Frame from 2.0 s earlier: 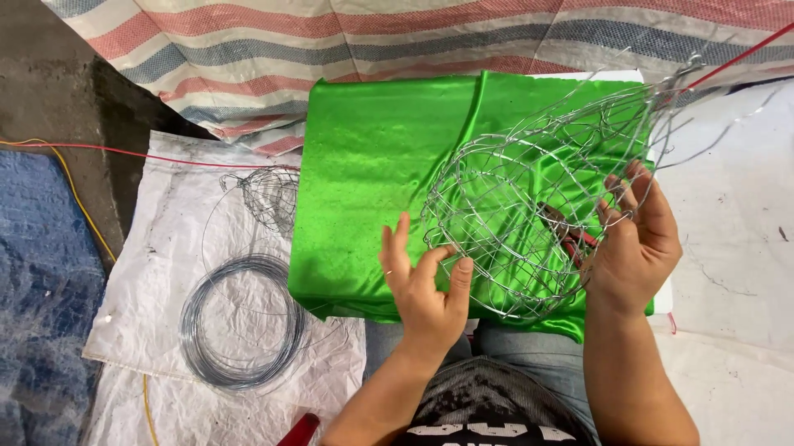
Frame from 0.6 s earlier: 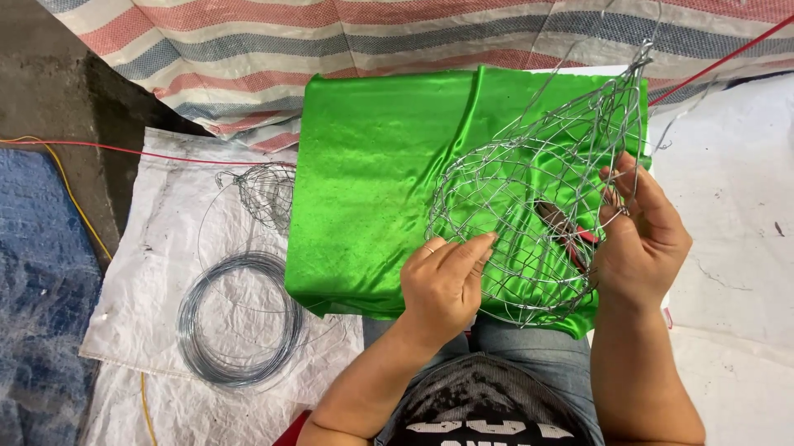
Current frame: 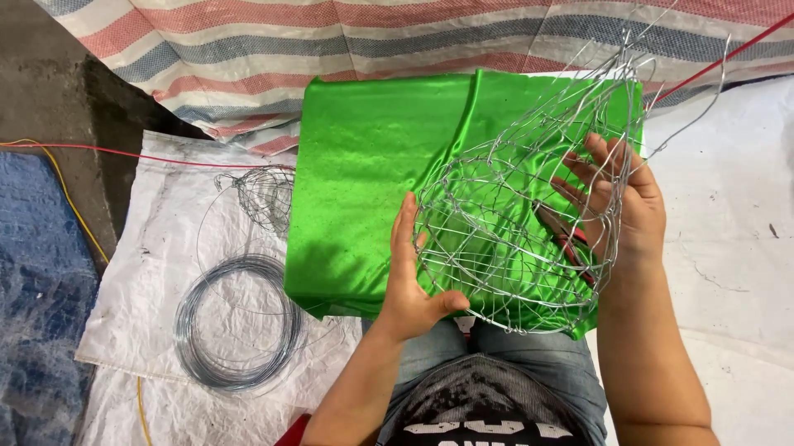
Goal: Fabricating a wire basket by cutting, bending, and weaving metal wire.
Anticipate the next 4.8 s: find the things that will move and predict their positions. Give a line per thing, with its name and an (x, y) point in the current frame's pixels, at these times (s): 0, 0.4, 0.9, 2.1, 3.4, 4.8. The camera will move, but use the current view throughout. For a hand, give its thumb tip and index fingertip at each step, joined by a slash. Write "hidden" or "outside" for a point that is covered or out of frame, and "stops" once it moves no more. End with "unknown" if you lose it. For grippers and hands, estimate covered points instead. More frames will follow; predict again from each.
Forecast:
conical silver wire basket frame: (531, 217) (523, 214) (489, 174) (470, 181) (474, 188) (467, 192)
left hand: (469, 307)/(413, 204) (398, 247)/(418, 207) (405, 222)/(426, 197) (469, 232)/(445, 177) (489, 224)/(479, 171) (439, 234)/(424, 183)
right hand: (601, 186)/(614, 146) (609, 193)/(635, 153) (585, 211)/(585, 154) (519, 240)/(533, 197) (496, 259)/(535, 186) (533, 261)/(569, 185)

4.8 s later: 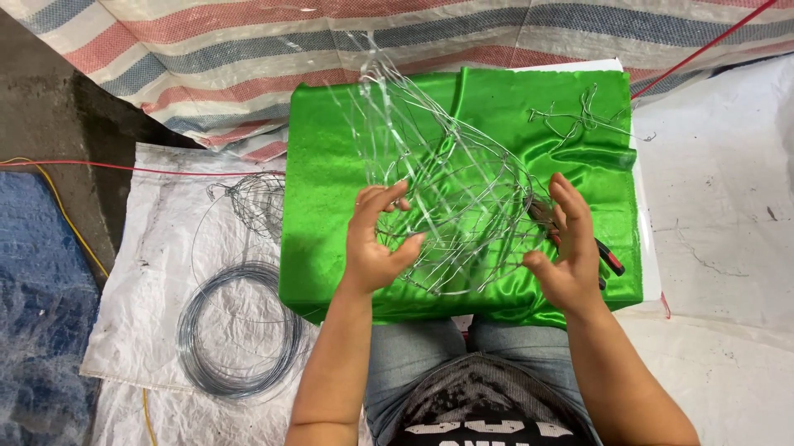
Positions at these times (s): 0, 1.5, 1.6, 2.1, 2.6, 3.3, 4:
left hand: (424, 235)/(407, 185) (395, 238)/(376, 202) (405, 234)/(379, 196) (390, 245)/(385, 183) (468, 240)/(457, 207) (475, 236)/(443, 227) (481, 227)/(443, 223)
right hand: (517, 258)/(552, 181) (486, 288)/(516, 205) (484, 285)/(515, 206) (480, 287)/(518, 232) (460, 284)/(487, 241) (470, 280)/(495, 233) (490, 260)/(497, 237)

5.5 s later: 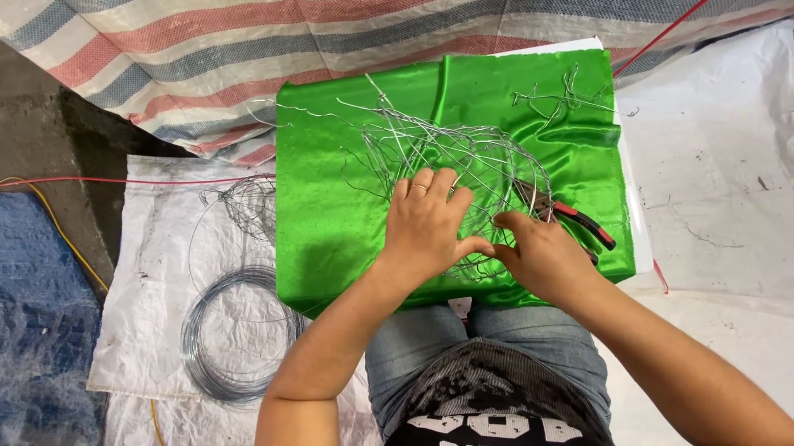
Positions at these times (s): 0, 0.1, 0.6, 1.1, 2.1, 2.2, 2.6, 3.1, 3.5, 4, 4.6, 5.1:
conical silver wire basket frame: (459, 186) (458, 184) (457, 184) (452, 188) (463, 196) (462, 195) (446, 184) (437, 184) (433, 188) (438, 195) stops
left hand: (504, 245)/(458, 202) (488, 239)/(454, 196) (494, 225)/(452, 203) (473, 253)/(456, 186) (452, 263)/(476, 177) (449, 261)/(471, 174) (429, 246)/(428, 167) (430, 246)/(400, 162) (424, 253)/(393, 170) (423, 263)/(401, 178) (417, 253)/(393, 187) (427, 248)/(402, 178)
right hand: (497, 248)/(499, 220) (496, 243)/(506, 216) (495, 230)/(505, 225) (492, 238)/(498, 230) (522, 237)/(525, 201) (521, 240)/(532, 208) (497, 235)/(510, 208) (487, 250)/(511, 200) (521, 223)/(519, 212) (521, 219)/(519, 225) (525, 224)/(525, 226) (532, 228)/(531, 228)

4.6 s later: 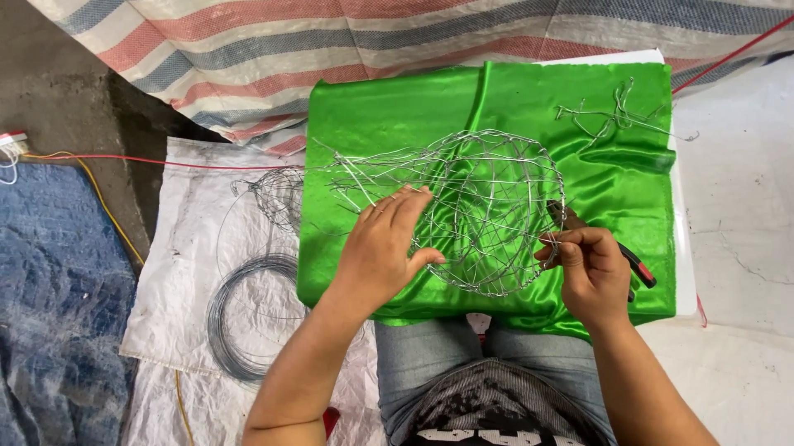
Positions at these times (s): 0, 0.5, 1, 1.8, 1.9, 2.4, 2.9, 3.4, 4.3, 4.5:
conical silver wire basket frame: (471, 208) (473, 208) (474, 210) (468, 211) (461, 212) (422, 226) (418, 228) (424, 221) stops
left hand: (447, 261)/(428, 192) (458, 257)/(439, 184) (448, 229)/(434, 190) (461, 240)/(438, 211) (474, 249)/(444, 223) (502, 253)/(484, 240) (500, 271)/(486, 268) (484, 286)/(479, 282) (494, 278)/(469, 280) (499, 284)/(472, 283)
right hand: (564, 241)/(563, 242) (571, 244)/(570, 244) (568, 251)/(575, 246) (570, 244)/(570, 239) (562, 246)/(559, 241) (494, 292)/(500, 269) (486, 284)/(490, 273) (479, 287)/(475, 280) (499, 290)/(495, 287) (503, 295)/(500, 292)

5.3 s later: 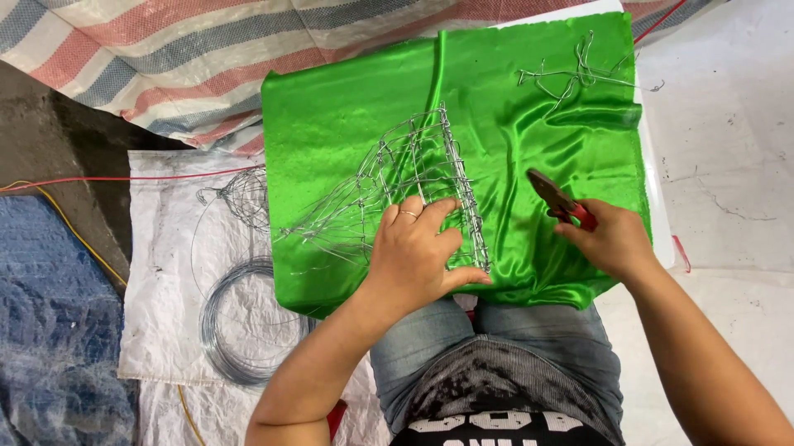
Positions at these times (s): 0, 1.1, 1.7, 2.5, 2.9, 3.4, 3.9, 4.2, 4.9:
conical silver wire basket frame: (407, 201) (416, 191) (422, 193) (427, 184) (429, 187) (407, 182) (425, 183) (454, 178) (438, 188)
pliers with red and black handles: (567, 207) (537, 251) (534, 258) (527, 254) (524, 255) (573, 200) (570, 221) stops
left hand: (489, 277)/(451, 246) (503, 271)/(462, 234) (501, 280)/(466, 240) (488, 283)/(462, 243) (485, 278)/(464, 245) (473, 239)/(451, 233) (486, 249)/(484, 236) (491, 244)/(502, 233) (490, 242)/(497, 237)
right hand: (561, 232)/(572, 217) (554, 258)/(535, 224) (537, 258)/(527, 234) (509, 256)/(510, 239) (499, 265)/(504, 246) (580, 216)/(582, 193) (543, 204)/(539, 172) (529, 173)/(546, 114) (502, 175)/(513, 141)

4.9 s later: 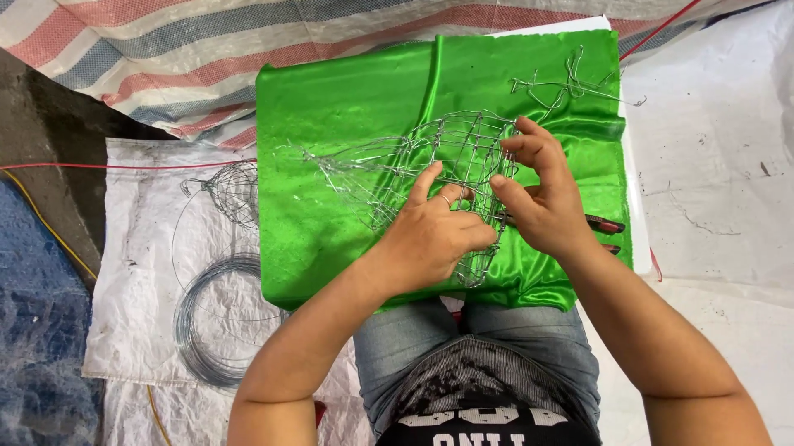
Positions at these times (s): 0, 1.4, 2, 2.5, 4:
conical silver wire basket frame: (434, 186) (449, 181) (458, 187) (457, 189) (505, 198)
left hand: (483, 240)/(489, 235) (489, 234)/(486, 236) (422, 211)/(420, 211) (435, 211)/(423, 215) (422, 223)/(338, 162)
right hand: (495, 176)/(507, 145) (531, 178)/(529, 164) (551, 174)/(549, 164) (557, 169)/(557, 157) (603, 186)/(602, 170)

